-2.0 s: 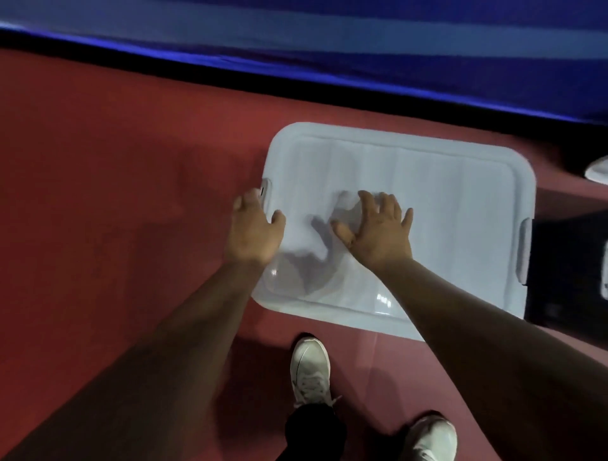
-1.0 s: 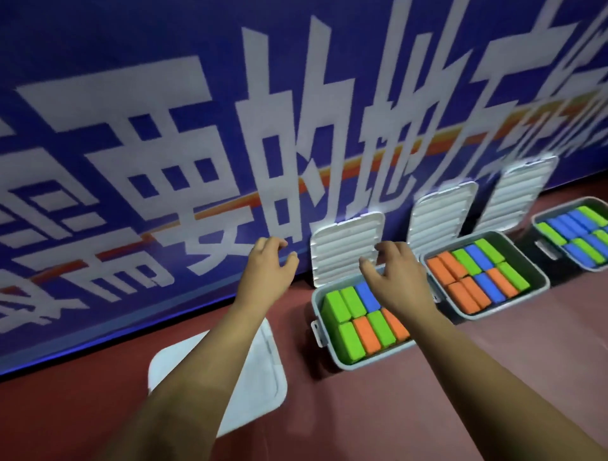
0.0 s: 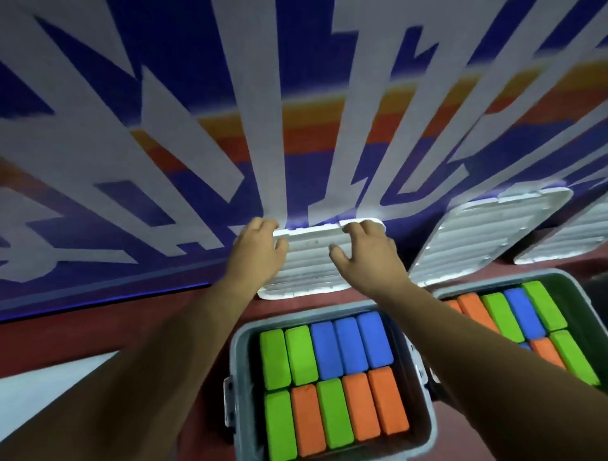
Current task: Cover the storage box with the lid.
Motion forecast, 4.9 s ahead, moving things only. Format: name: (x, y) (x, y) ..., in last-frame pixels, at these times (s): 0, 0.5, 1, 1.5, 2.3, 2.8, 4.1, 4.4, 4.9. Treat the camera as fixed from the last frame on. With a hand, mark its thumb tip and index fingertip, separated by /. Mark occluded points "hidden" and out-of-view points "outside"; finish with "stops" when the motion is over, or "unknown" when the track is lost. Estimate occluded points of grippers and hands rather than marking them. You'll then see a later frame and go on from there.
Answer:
white ribbed plastic lid: (313, 259) (313, 271) (319, 293) (296, 342) (318, 384) (310, 374) (323, 390) (327, 386) (327, 386)
left hand: (279, 236)/(275, 225) (279, 266)/(282, 254) (272, 316)/(274, 319) (317, 383)/(307, 369) outside/(369, 435) outside/(381, 415) (392, 460)/(377, 415) (304, 438)/(297, 424) (255, 407)/(241, 416)
right hand: (334, 244)/(346, 229) (316, 256)/(314, 247) (348, 299)/(340, 290) (373, 353)/(392, 352) (419, 442)/(416, 407) (411, 401)/(420, 384) (417, 394)/(418, 393) (336, 409)/(341, 378) (282, 421)/(292, 373)

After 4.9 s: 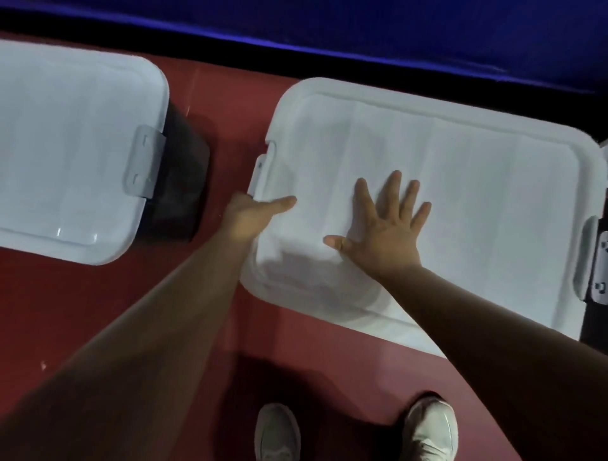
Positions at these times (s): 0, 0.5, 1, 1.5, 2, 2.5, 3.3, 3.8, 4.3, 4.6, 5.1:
left hand: (294, 199)/(270, 210) (267, 217)/(250, 218) (295, 143)/(270, 137) unknown
right hand: (327, 233)/(365, 179) (322, 244)/(358, 186) (418, 186)/(466, 142) unknown

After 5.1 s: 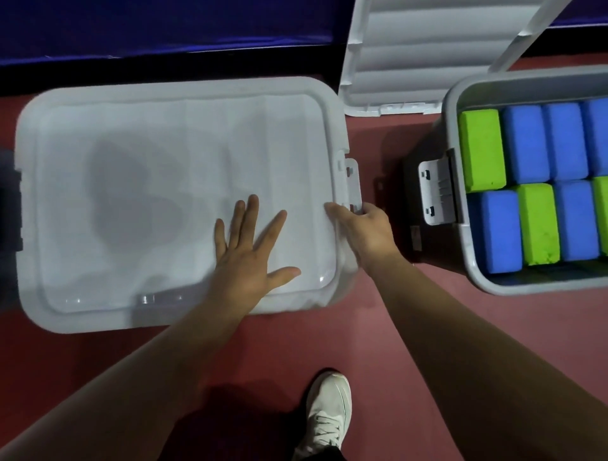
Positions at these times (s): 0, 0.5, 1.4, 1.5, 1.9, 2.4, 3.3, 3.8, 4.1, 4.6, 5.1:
white ribbed plastic lid: (442, 48) (442, 48) (442, 48) (442, 48) (442, 48) (442, 48) (442, 48) (442, 48) (442, 48) (409, 41) (405, 89)
left hand: (299, 267)/(279, 214) (297, 267)/(260, 209) (41, 238)/(2, 228) (52, 234)/(28, 226) (42, 237)/(15, 209) outside unknown
right hand: (329, 203)/(342, 210) (348, 209)/(344, 212) (76, 278)/(95, 208) (79, 275)/(96, 206) (72, 273)/(100, 207) outside/(33, 171) unknown

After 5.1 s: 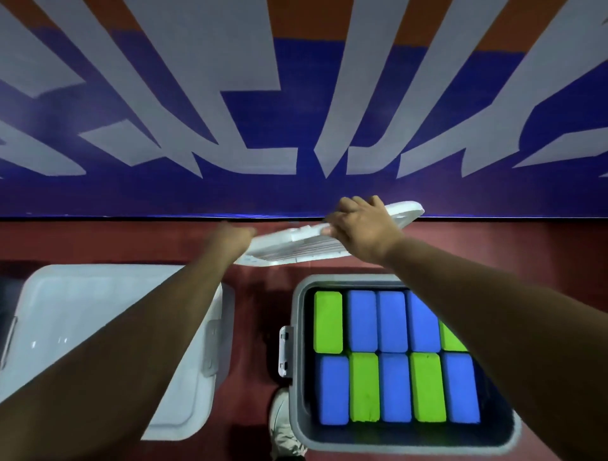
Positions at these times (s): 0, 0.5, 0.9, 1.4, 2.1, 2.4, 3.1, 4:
white ribbed plastic lid: (318, 240) (331, 259) (358, 277) (411, 344) (379, 327) (378, 345) (379, 347) (407, 357)
left hand: (254, 229)/(249, 238) (264, 292)/(266, 298) (340, 338)/(332, 346) (539, 441)/(477, 368) (458, 399)/(442, 348) (465, 421)/(444, 368) (457, 416)/(439, 363) (316, 372)/(286, 358)
right hand: (323, 227)/(324, 217) (371, 265)/(365, 248) (440, 342)/(444, 308) (586, 440)/(555, 390) (508, 383)/(510, 381) (510, 396)/(511, 390) (502, 384)/(512, 364) (349, 373)/(365, 328)

